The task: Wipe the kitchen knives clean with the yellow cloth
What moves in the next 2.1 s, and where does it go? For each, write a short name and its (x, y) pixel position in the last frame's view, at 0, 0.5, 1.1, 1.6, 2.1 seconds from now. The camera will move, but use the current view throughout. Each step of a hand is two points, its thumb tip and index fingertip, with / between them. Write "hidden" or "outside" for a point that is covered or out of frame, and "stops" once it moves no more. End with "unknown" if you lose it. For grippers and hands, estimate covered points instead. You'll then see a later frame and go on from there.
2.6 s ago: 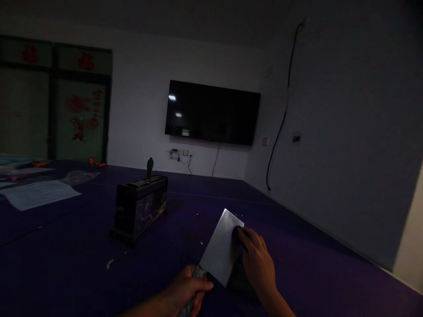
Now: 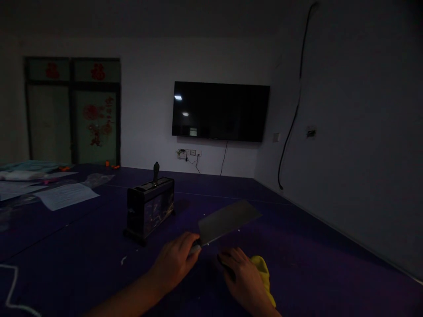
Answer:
cleaver with patterned handle: (221, 225) (167, 160) (159, 161) (152, 163) (162, 167)
left hand: (198, 250)/(201, 238) (157, 154)/(152, 155) unknown

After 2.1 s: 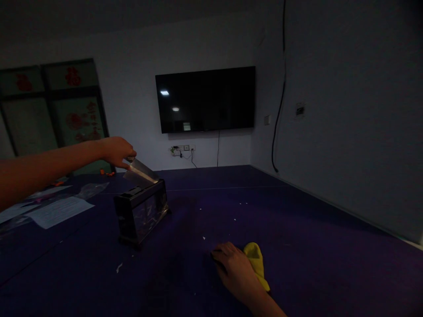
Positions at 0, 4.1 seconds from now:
cleaver with patterned handle: (138, 172) (144, 180)
yellow and dark gray cloth: (253, 261) (223, 276)
left hand: (129, 165)/(129, 161) outside/(223, 309)
right hand: (220, 264)/(209, 258) (216, 248)/(211, 250)

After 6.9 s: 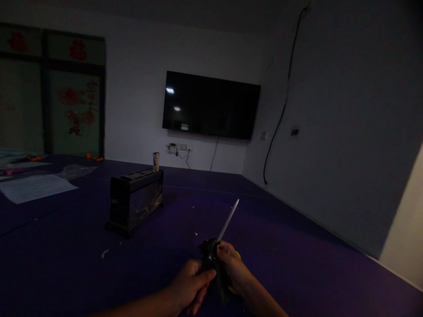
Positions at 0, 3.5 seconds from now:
right hand: (213, 249)/(211, 248) (226, 231)/(223, 241)

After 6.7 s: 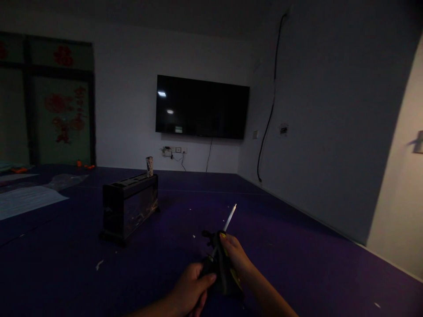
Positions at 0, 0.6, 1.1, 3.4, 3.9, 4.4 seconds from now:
honing steel with black handle: (220, 241) (222, 250) (224, 251) (219, 238) stops
yellow and dark gray cloth: hidden (233, 262) (235, 260) hidden (225, 277) (226, 277)
left hand: (214, 274)/(212, 279) (217, 280)/(211, 287) (219, 285)/(212, 293) (218, 274)/(217, 284) stops

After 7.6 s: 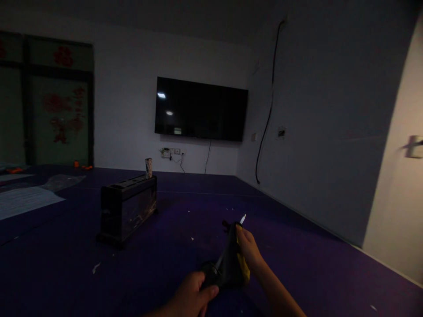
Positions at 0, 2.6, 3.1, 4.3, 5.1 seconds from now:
honing steel with black handle: (225, 252) (219, 246) (215, 242) (98, 150) (122, 148)
yellow and dark gray cloth: (237, 262) (225, 271) (223, 276) (221, 274) (221, 273)
left hand: (220, 286)/(211, 295) (216, 282)/(212, 292) (208, 272)/(208, 283) (66, 126)/(75, 134) (115, 129)/(118, 135)
right hand: (235, 225)/(234, 237) (222, 234)/(219, 248) (212, 239)/(209, 253) (216, 244)/(222, 258) (217, 242)/(220, 258)

